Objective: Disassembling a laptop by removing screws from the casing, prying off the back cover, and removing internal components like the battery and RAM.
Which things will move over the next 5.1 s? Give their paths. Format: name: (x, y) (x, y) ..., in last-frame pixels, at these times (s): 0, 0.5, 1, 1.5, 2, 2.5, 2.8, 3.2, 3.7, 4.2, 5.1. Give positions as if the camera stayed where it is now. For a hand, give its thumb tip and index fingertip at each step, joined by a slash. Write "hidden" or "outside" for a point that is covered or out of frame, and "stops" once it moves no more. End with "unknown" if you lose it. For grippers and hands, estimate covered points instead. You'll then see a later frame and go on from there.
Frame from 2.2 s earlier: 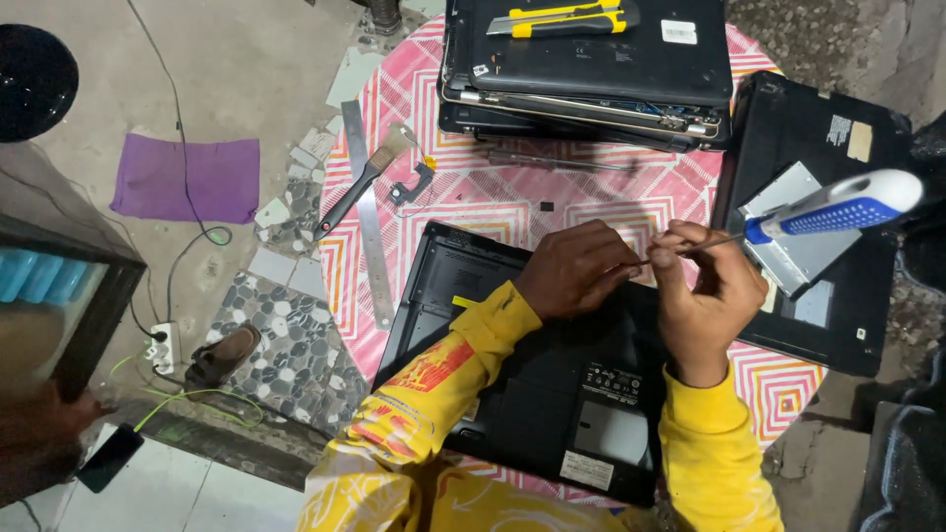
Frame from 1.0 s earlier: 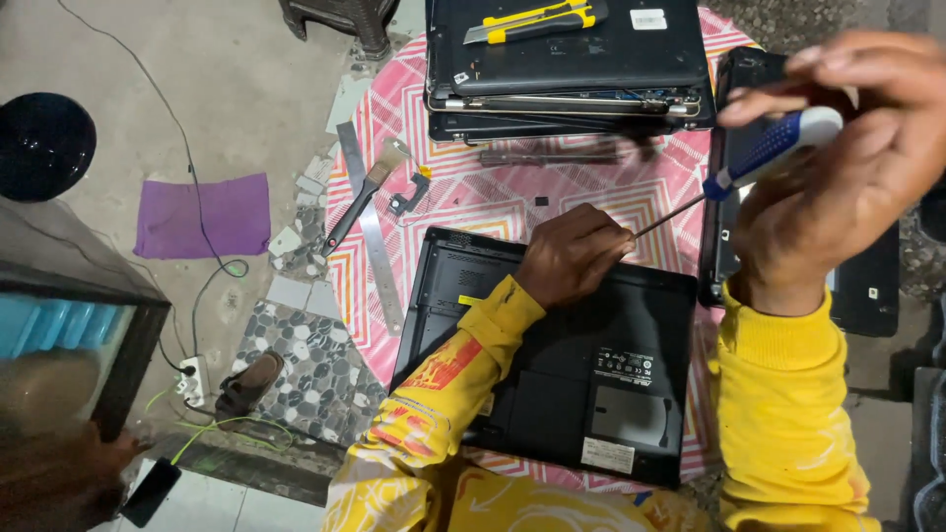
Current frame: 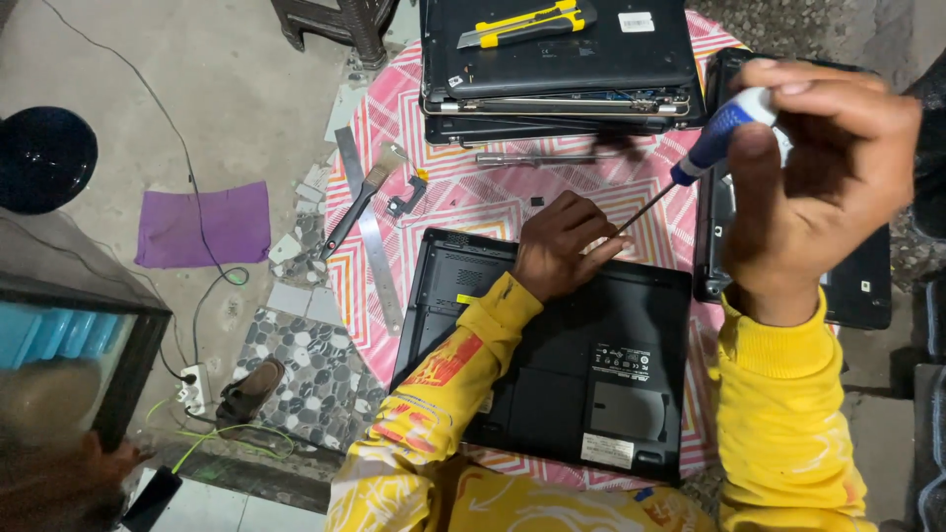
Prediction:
blue and white screwdriver: (687, 168) (694, 176) (682, 174) (703, 180) (713, 177) (710, 178) (759, 181) (806, 188) (836, 199) (802, 349) (703, 416)
black Asus laptop: (542, 352) (542, 352) (542, 352) (542, 352) (542, 352) (542, 352) (542, 352) (542, 352) (542, 352) (560, 354) (550, 374)
left hand: (630, 240)/(613, 236) (630, 238)/(610, 238) (632, 235)/(602, 240) (633, 245)/(613, 233) (628, 239)/(620, 234) (633, 251)/(612, 235) (591, 223)/(599, 227) (596, 268)/(596, 253) (647, 272)/(654, 253) (524, 287)/(526, 262) (470, 362)/(464, 334)
right hand: (761, 129)/(791, 106) (752, 133)/(792, 106) (728, 170)/(811, 71) (648, 197)/(654, 208) (627, 212)/(639, 216) (626, 216)/(630, 221) (658, 208)/(650, 225) (705, 208)/(691, 228) (742, 224)/(711, 243) (763, 336)/(744, 328) (679, 402)/(684, 380)

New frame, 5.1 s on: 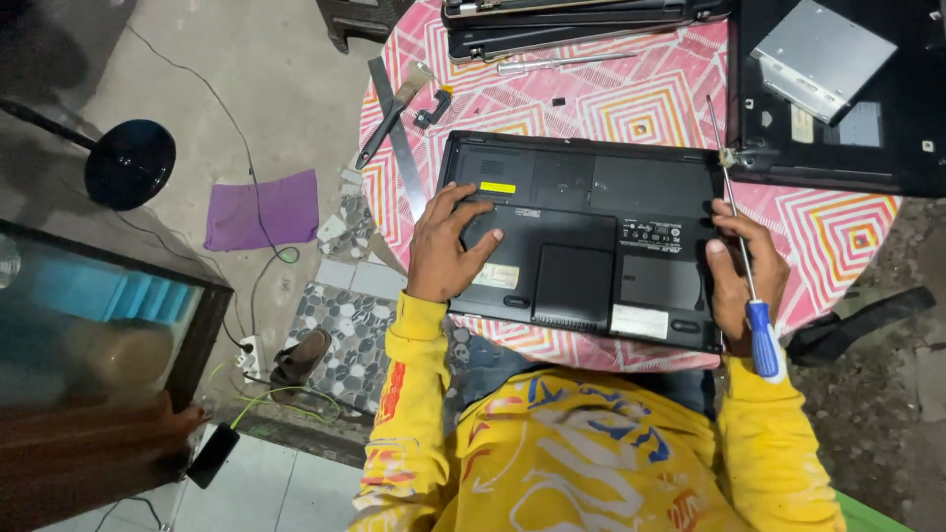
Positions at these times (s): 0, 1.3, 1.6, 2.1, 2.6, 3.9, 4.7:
blue and white screwdriver: (742, 251) (732, 325) (740, 342) (755, 355) (702, 268) (734, 249) (709, 325)
black Asus laptop: (576, 236) (579, 272) (578, 288) (578, 290) (581, 290) (575, 286) (568, 300)
left hand: (496, 231)/(489, 205) (496, 245)/(495, 225) (493, 264)/(497, 242) (499, 271)/(497, 251) (505, 278)/(501, 256) (488, 270)/(488, 254) (426, 284)/(434, 271)
right hand: (714, 238)/(719, 219) (714, 261)/(707, 242) (720, 275)/(713, 261) (724, 278)/(720, 253) (688, 205)/(678, 188) (742, 208)/(746, 191) (580, 269)/(581, 262)

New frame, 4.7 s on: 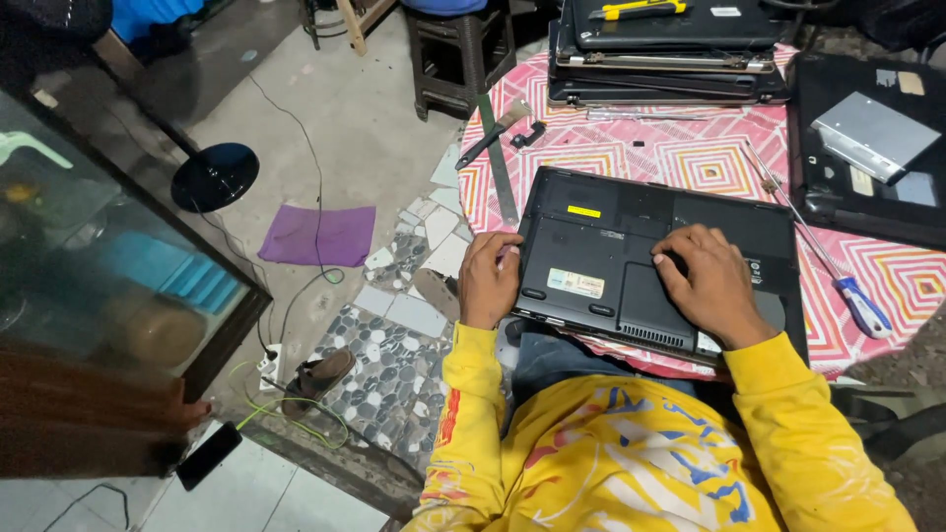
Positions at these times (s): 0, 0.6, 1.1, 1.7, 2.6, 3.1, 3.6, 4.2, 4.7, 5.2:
left hand: (513, 251)/(522, 241) (577, 195)/(578, 200) (647, 181)/(654, 182) (640, 173)/(643, 176) (613, 188)/(612, 193) (623, 342)/(613, 246) (629, 344)/(586, 259) (626, 340)/(589, 325) stops
right hand: (659, 259)/(658, 256) (688, 228)/(686, 227) (707, 218)/(704, 205) (681, 226)/(674, 231) (682, 219)/(683, 220) (648, 202)/(661, 211) (638, 205)/(651, 218) (600, 211)/(614, 217) (596, 206)/(615, 217) (597, 200)/(613, 218)

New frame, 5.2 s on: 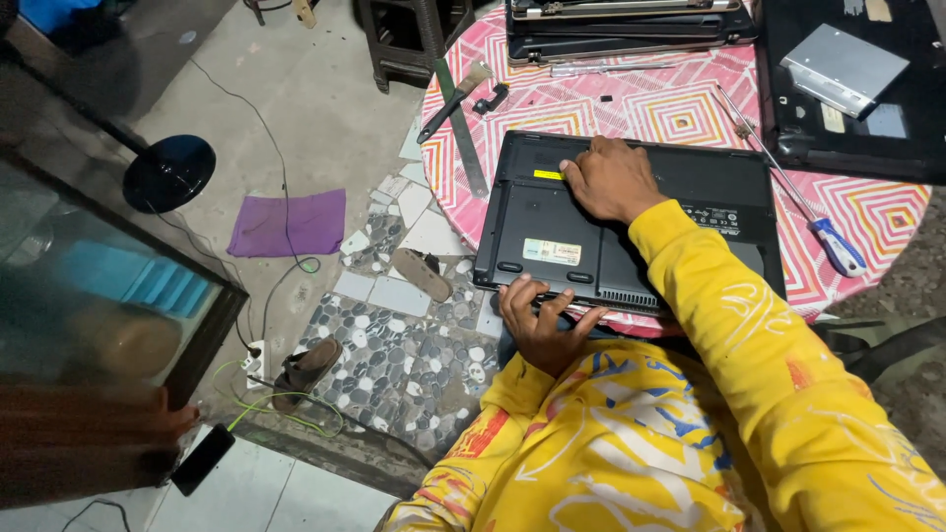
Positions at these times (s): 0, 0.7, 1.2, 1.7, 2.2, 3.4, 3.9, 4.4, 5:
large black laptop cover panel: (582, 242) (583, 227) (668, 125) (715, 141) (661, 59) (629, 71) (617, 61) (624, 73) (625, 82)
left hand: (608, 309)/(567, 297) (603, 309)/(568, 290) (597, 303)/(566, 292) (599, 308)/(568, 295) (523, 136)/(526, 122) (572, 76)/(568, 55) (564, 78)/(558, 27) (565, 85)/(550, 46) (564, 84)/(546, 82)
right hand: (569, 162)/(588, 180) (572, 146)/(597, 165) (729, 22)/(737, 59) (752, 42)/(799, 82) (765, 19)/(789, 38) (700, 112)/(711, 111) (688, 102)/(710, 110) (681, 116)/(703, 124) (687, 120)/(709, 122)

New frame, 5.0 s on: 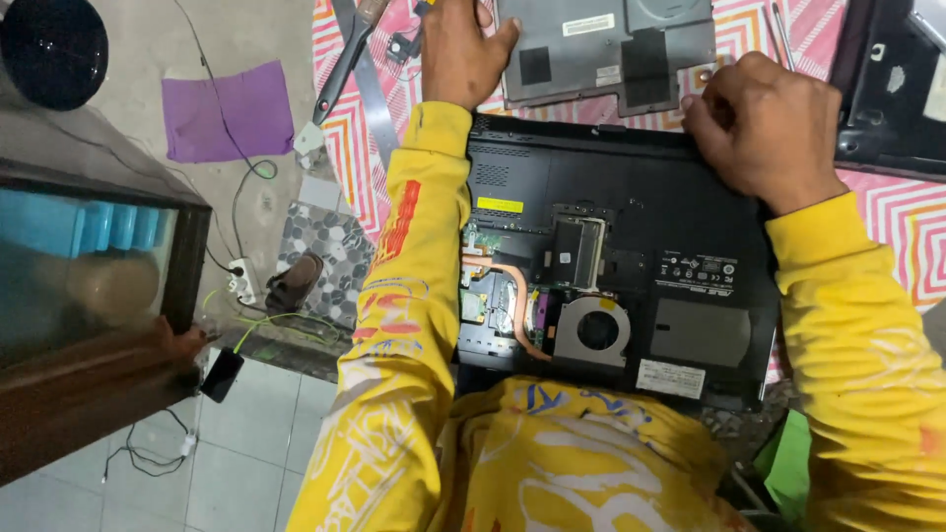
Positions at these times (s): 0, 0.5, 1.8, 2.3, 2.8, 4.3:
right hand: (691, 104)/(723, 110) (703, 94)/(725, 106) (725, 278)/(739, 249) (735, 272)/(745, 249) (733, 266)/(742, 244) (684, 235)/(669, 226)

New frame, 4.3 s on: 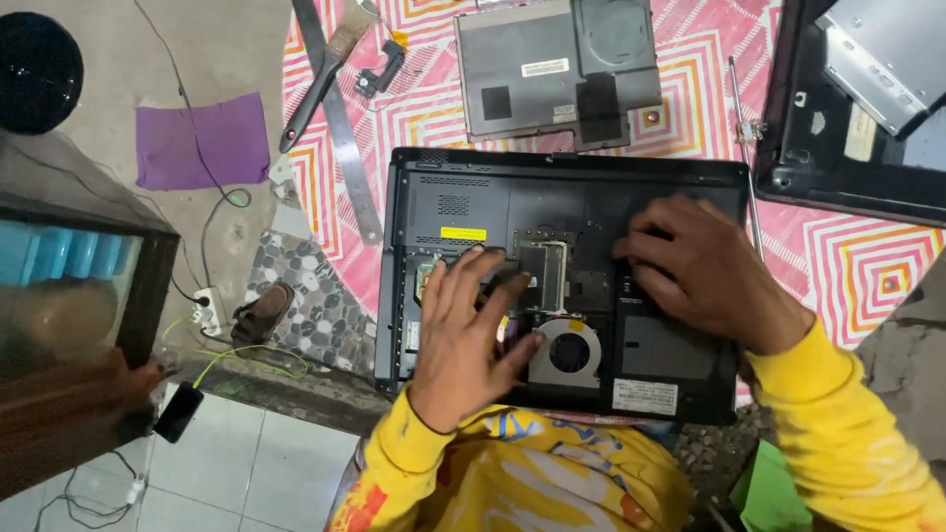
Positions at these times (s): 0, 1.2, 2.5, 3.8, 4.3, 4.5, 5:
small black cover with yellow sticker: (458, 211) (458, 211) (451, 214) (445, 230) outside (532, 42) (536, 69)
left hand: (539, 335)/(525, 279) (540, 325)/(526, 284) (369, 202)/(355, 154) (425, 209)/(425, 175) (526, 48)/(547, 39) (542, 99)/(553, 93) (495, 249)/(499, 229)
right hand: (632, 262)/(618, 254) (634, 242)/(637, 245) (632, 285)/(632, 274) (628, 281)/(632, 272) (629, 279)/(631, 271) (632, 278)/(631, 273) (638, 275)/(642, 274)

